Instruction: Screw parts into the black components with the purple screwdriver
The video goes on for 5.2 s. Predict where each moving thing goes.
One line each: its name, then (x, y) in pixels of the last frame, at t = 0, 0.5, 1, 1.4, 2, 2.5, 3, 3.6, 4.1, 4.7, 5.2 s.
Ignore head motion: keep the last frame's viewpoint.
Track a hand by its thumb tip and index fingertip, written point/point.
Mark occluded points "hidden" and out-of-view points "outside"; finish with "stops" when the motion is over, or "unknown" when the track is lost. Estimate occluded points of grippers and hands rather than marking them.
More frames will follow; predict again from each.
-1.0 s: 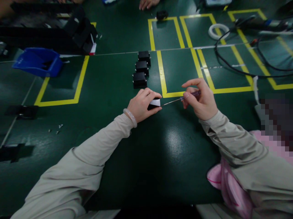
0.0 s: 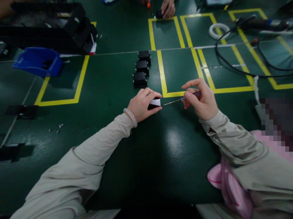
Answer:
right hand: (183, 93)/(184, 90) (183, 94)/(184, 90) (183, 93)/(184, 91) (182, 94)/(184, 90) (182, 95)/(184, 90) (182, 94)/(184, 90) (182, 95)/(184, 90) (181, 96)/(184, 91) (183, 91)/(185, 90) (187, 88)/(187, 89) (185, 90)/(186, 90)

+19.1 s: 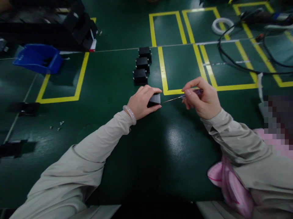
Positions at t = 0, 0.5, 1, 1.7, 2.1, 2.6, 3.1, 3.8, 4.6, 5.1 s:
left hand: (159, 106)/(160, 92) (159, 106)/(160, 92) (159, 106)/(160, 92) (159, 106)/(160, 93) (159, 105)/(160, 92) (159, 105)/(160, 92) (159, 106)/(159, 81) (162, 107)/(154, 72) (158, 105)/(161, 87) (159, 105)/(160, 94)

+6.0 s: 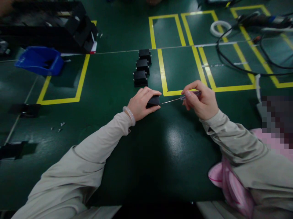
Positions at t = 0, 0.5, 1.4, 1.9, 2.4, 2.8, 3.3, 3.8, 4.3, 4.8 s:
purple-handled screwdriver: (182, 98) (182, 98) (182, 98) (182, 97) (171, 92) (173, 94) (174, 95) (174, 94) stops
right hand: (183, 92)/(185, 94) (183, 93)/(184, 95) (182, 93)/(184, 94) (182, 89)/(184, 92) (165, 85)/(166, 87) (166, 90)/(167, 90) (166, 92)/(166, 91) (168, 90)/(166, 87) (168, 89)/(166, 88) (170, 88)/(166, 87)

